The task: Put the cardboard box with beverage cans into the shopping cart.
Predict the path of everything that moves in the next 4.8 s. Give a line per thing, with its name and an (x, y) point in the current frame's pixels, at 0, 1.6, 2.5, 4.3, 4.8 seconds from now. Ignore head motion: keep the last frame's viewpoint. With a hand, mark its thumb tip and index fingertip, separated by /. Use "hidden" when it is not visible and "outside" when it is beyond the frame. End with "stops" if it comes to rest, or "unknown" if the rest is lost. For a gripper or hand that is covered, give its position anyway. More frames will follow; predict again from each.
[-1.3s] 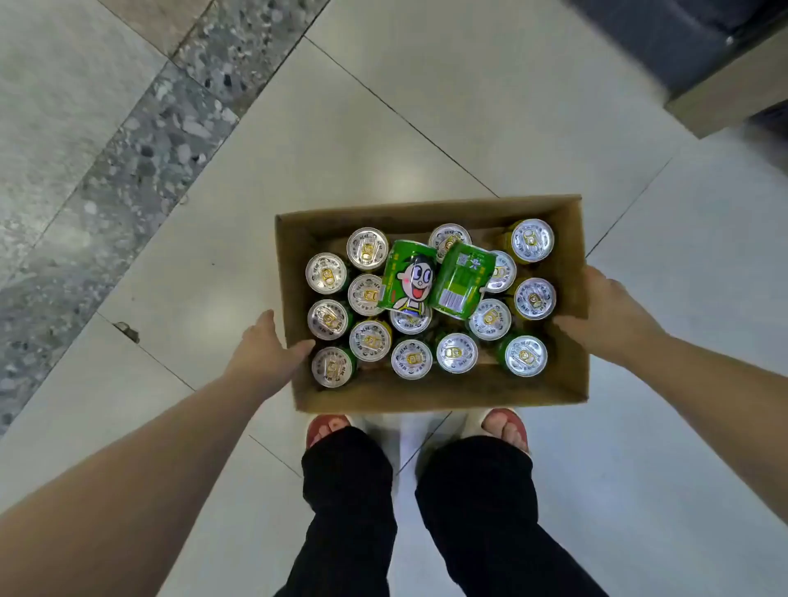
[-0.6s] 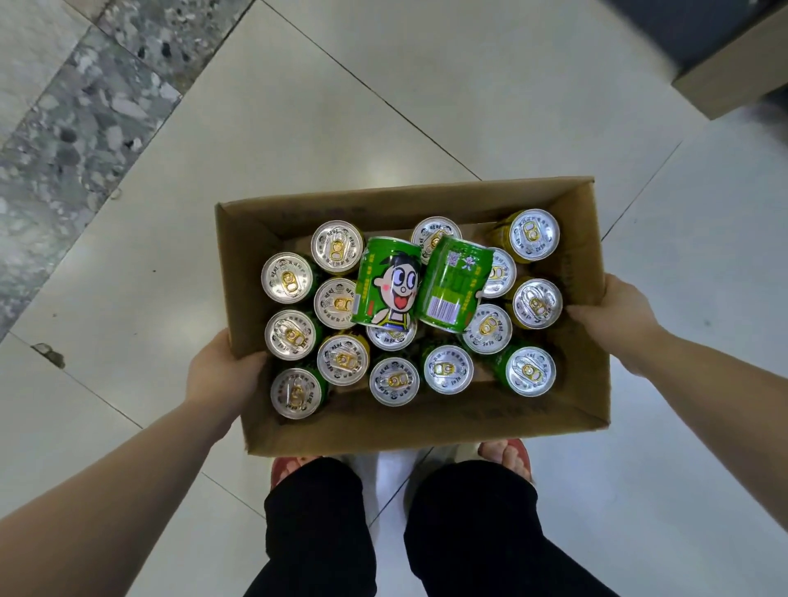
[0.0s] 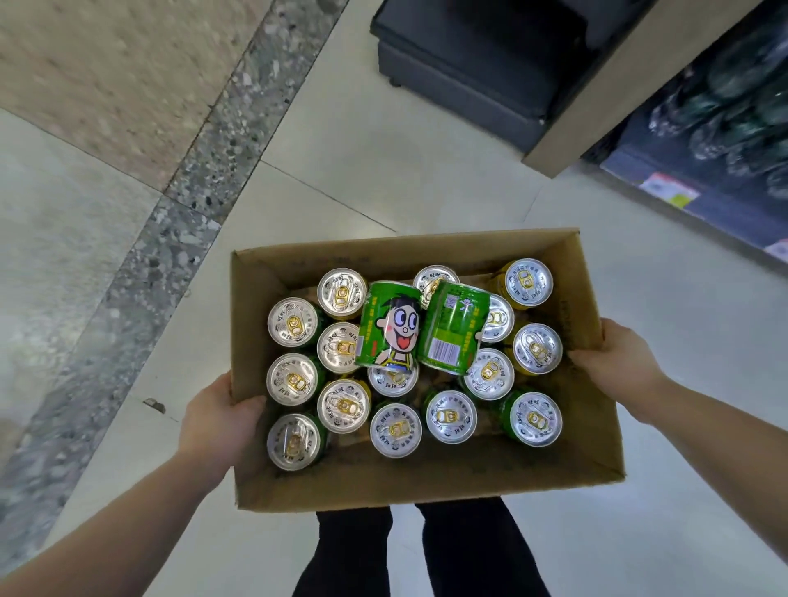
open cardboard box of cans: (421, 369) hidden hidden hidden outside

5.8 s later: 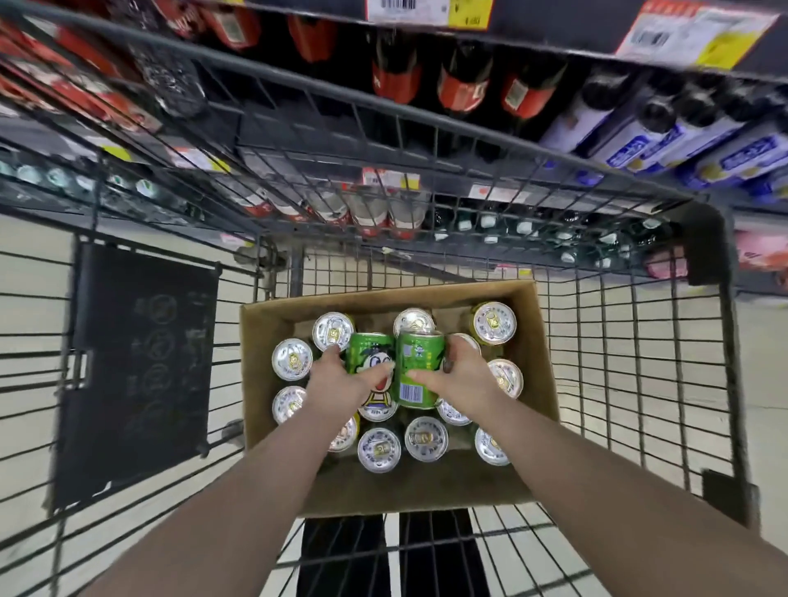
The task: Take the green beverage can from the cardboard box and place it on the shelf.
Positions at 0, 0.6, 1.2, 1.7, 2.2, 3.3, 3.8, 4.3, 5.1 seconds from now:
green cartoon beverage can: (372, 366) (353, 393) hidden hidden hidden hidden hidden hidden hidden
green cartoon beverage can: (420, 369) (455, 402) hidden hidden hidden hidden hidden hidden hidden
left hand: (392, 362)/(351, 351) (385, 377)/(344, 341) unknown
right hand: (404, 374)/(428, 354) (418, 393)/(468, 345) unknown

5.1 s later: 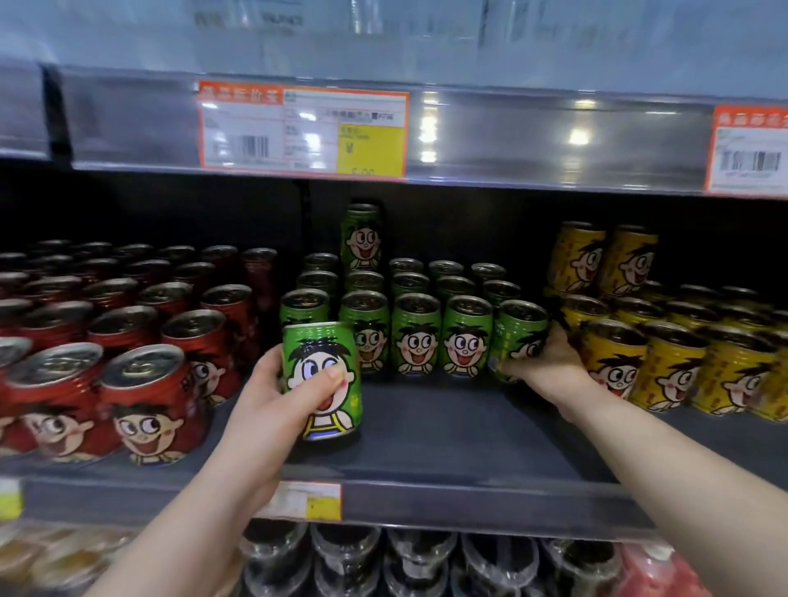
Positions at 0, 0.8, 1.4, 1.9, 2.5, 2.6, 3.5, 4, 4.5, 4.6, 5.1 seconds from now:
green cartoon beverage can: (321, 380) (302, 362) (300, 363) (283, 375) stops
left hand: (344, 380)/(324, 343) (318, 380)/(288, 328) (325, 382)/(280, 321) (289, 506)/(260, 438) unknown
right hand: (489, 361)/(529, 318) (423, 384)/(418, 347) (427, 392)/(424, 357) (431, 510)/(420, 446) outside unknown

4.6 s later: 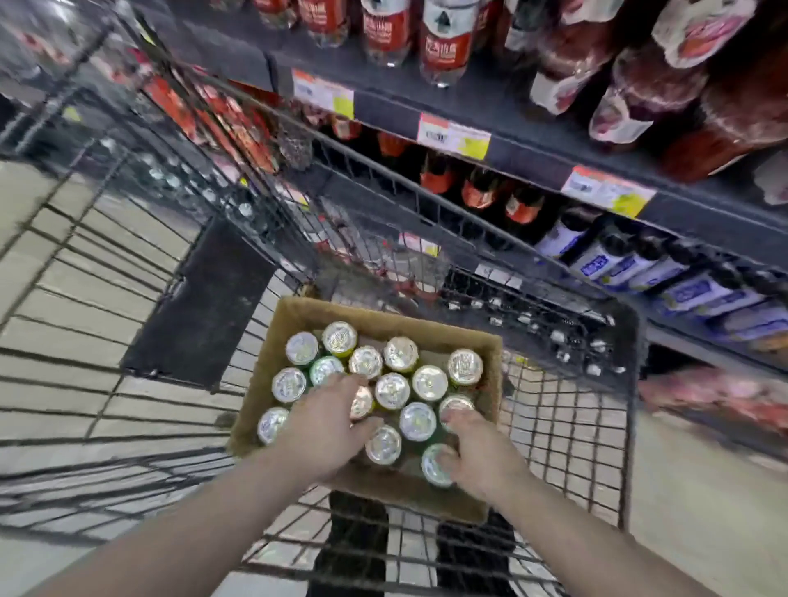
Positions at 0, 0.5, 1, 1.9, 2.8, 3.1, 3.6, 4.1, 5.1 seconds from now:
green cartoon beverage can: (437, 464) (434, 464) (425, 420) (343, 376) (350, 384) (534, 467) hidden hidden hidden
green cartoon beverage can: (417, 422) (417, 422) (417, 422) (417, 422) (477, 452) outside hidden hidden hidden
left hand: (381, 412)/(366, 369) (400, 400)/(398, 366) (417, 468)/(426, 373) (358, 393)/(356, 351) (384, 411)/(375, 348) (592, 492)/(570, 404) unknown
right hand: (437, 447)/(440, 407) (426, 486)/(435, 436) (413, 440)/(430, 394) (442, 459)/(419, 410) (452, 469)/(500, 402) outside/(786, 537) unknown

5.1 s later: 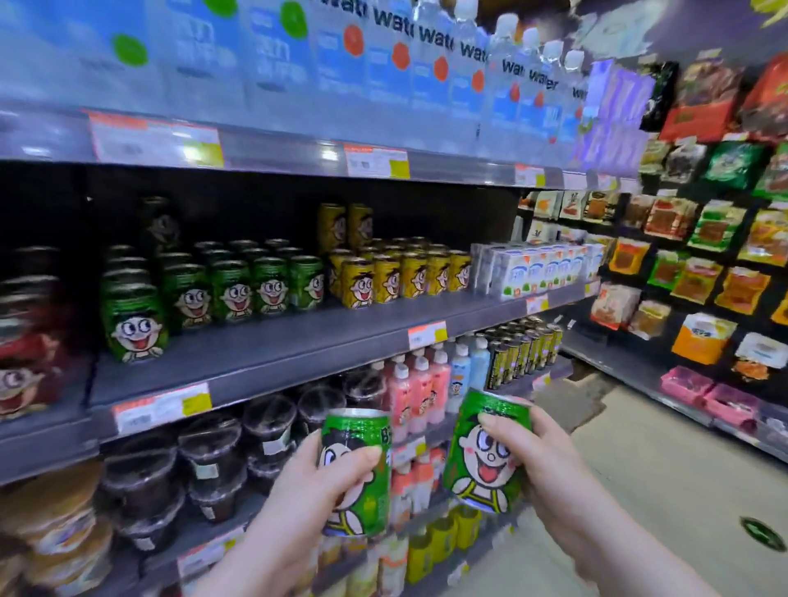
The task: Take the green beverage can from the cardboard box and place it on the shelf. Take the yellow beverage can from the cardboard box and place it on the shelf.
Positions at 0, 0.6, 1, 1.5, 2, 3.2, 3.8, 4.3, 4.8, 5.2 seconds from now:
green cartoon beverage can: (355, 471) (234, 372) (138, 370) (171, 333) (273, 307) (249, 305) (251, 303) (267, 295) hidden hidden
green cartoon beverage can: (488, 450) (277, 298) (206, 307) (203, 309) (203, 309) (203, 309) (203, 309) (203, 309) hidden hidden
left hand: (386, 471)/(373, 440) (269, 360)/(219, 356) (170, 349)/(130, 347) (201, 324)/(173, 313) (295, 308)/(268, 295) (202, 320)/(191, 293) (203, 308)/(180, 277) (122, 522)/(59, 565) unknown
right hand: (468, 435)/(477, 406) (259, 295)/(268, 271) (189, 309)/(198, 279) (216, 297)/(228, 270) (310, 304)/(311, 296) (238, 324)/(261, 305) (256, 315)/(266, 290) (167, 445)/(128, 415) unknown

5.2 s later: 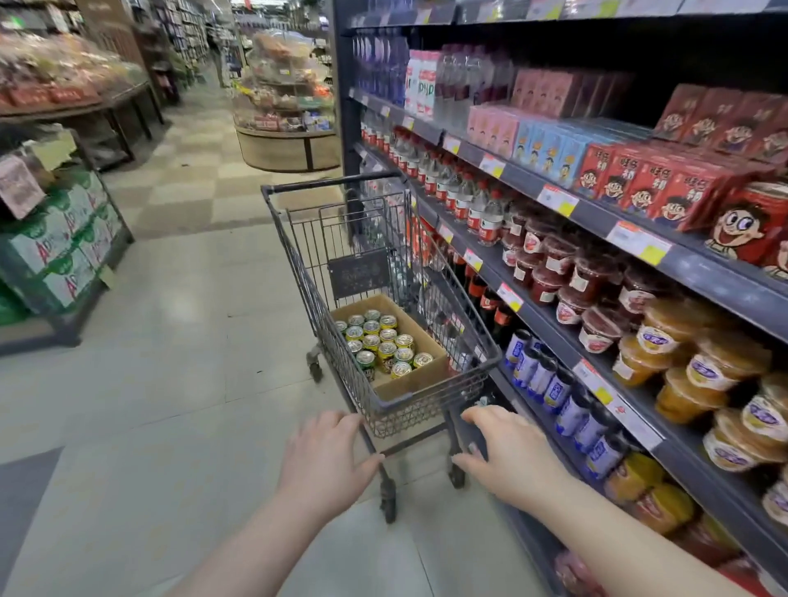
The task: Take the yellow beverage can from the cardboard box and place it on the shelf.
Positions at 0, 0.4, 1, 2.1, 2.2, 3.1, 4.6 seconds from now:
yellow cartoon beverage can: (400, 370) (400, 370) (400, 370) (398, 344) (396, 326) (394, 298) (383, 355)
green cartoon beverage can: (404, 356) (404, 356) (404, 356) (404, 356) (404, 356) (404, 353) (382, 425)
left hand: (383, 444)/(366, 410) (362, 343)/(350, 330) (386, 306)/(382, 307) (394, 324)/(404, 319) (386, 329)/(410, 316) (399, 305)/(405, 294) (376, 364)/(428, 366)
right hand: (451, 445)/(457, 405) (406, 351)/(415, 337) (413, 333)/(422, 333) (391, 341)/(412, 338) (389, 325)/(408, 322) (395, 353)/(415, 344) (390, 409)/(443, 416)

